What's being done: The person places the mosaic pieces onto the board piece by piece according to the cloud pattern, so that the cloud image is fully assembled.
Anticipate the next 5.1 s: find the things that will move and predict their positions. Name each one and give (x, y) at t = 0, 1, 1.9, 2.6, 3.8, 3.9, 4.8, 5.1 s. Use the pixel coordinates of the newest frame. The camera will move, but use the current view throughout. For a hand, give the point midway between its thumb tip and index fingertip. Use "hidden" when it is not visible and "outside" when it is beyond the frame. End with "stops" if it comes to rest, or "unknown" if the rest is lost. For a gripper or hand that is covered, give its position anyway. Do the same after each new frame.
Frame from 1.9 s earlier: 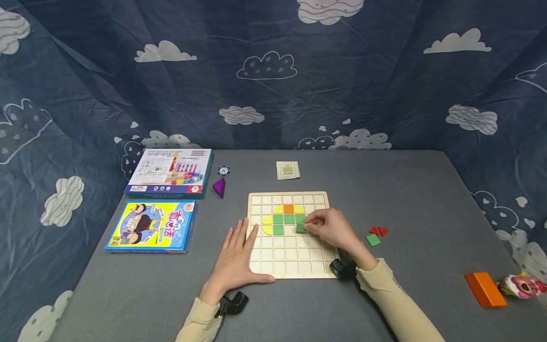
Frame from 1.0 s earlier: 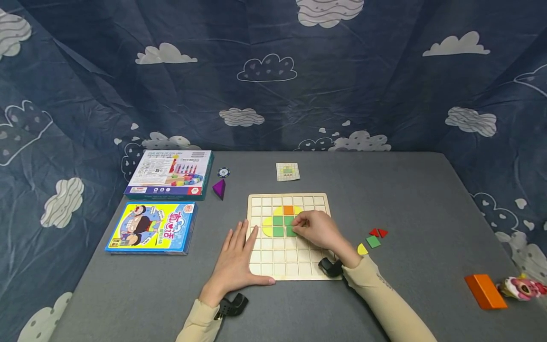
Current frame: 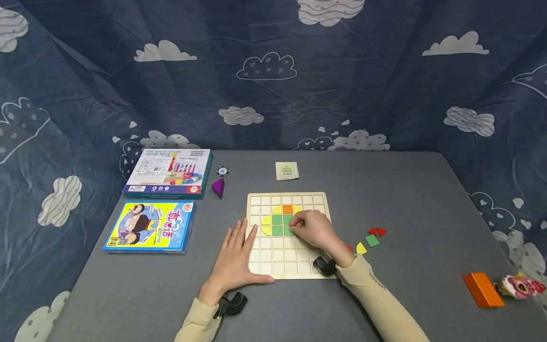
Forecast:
green square tile: (372, 240) (372, 240) hidden (371, 238) (329, 230) (324, 229) (300, 230) (300, 230)
right hand: (298, 228) (308, 231) (371, 232) (378, 239) (339, 231) (334, 229) (310, 226) (310, 225)

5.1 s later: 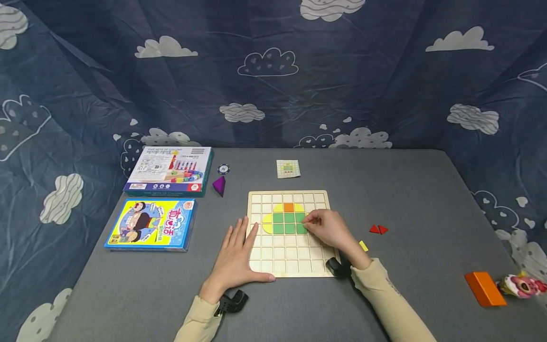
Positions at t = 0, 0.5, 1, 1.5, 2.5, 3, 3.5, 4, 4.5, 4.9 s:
yellow quarter-circle tile: (363, 246) (363, 246) (363, 246) (363, 245) (361, 244) (363, 244) (365, 245) (360, 234) (334, 224) (318, 227)
right hand: (311, 223) (311, 224) (312, 226) (330, 223) (367, 242) (367, 246) (370, 245) (367, 236) (341, 222) (327, 226)

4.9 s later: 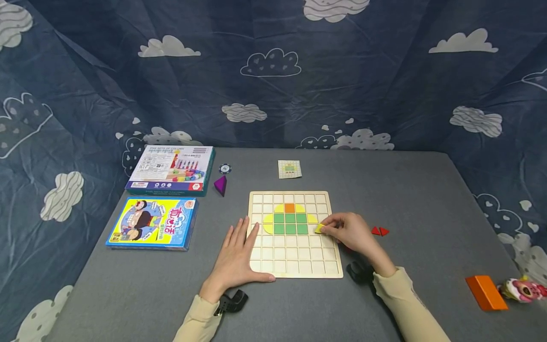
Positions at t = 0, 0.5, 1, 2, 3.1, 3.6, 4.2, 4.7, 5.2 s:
right hand: (328, 227) (322, 226) (322, 225) (322, 228) (353, 231) (354, 243) (355, 249) (355, 249) (361, 254)

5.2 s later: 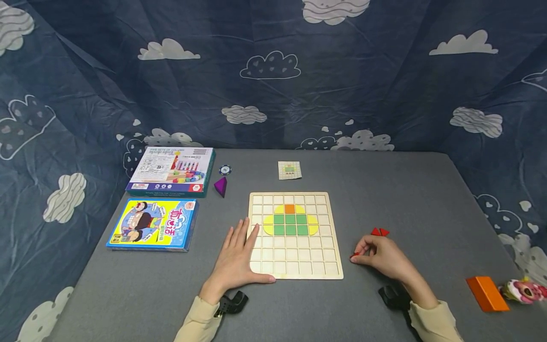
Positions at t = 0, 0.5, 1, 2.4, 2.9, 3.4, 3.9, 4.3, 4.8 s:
red triangle tile: (355, 256) (329, 242) (291, 241) (279, 244) stops
right hand: (361, 255) (338, 241) (300, 238) (286, 239) (287, 240) (300, 233) (347, 220) (374, 223) (380, 229)

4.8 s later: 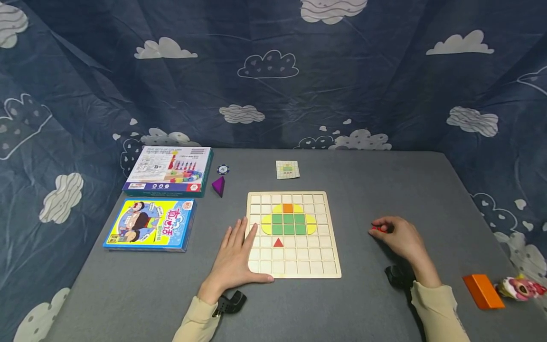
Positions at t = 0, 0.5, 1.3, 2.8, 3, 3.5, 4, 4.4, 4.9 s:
red triangle tile: (375, 229) (375, 229) (361, 232) (289, 243) stops
right hand: (378, 227) (381, 228) (368, 232) (298, 241) (298, 241) (297, 239) (298, 240) (301, 241) (322, 233)

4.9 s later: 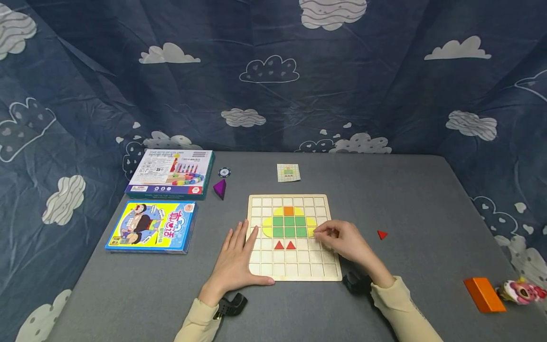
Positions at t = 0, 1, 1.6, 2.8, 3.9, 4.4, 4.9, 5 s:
red triangle tile: (382, 235) (382, 232) (382, 234) (380, 238) (372, 241) (327, 241) (305, 245) (303, 245)
right hand: (323, 235) (383, 229) (385, 234) (385, 236) (375, 241) (335, 241) (313, 242) (311, 242)

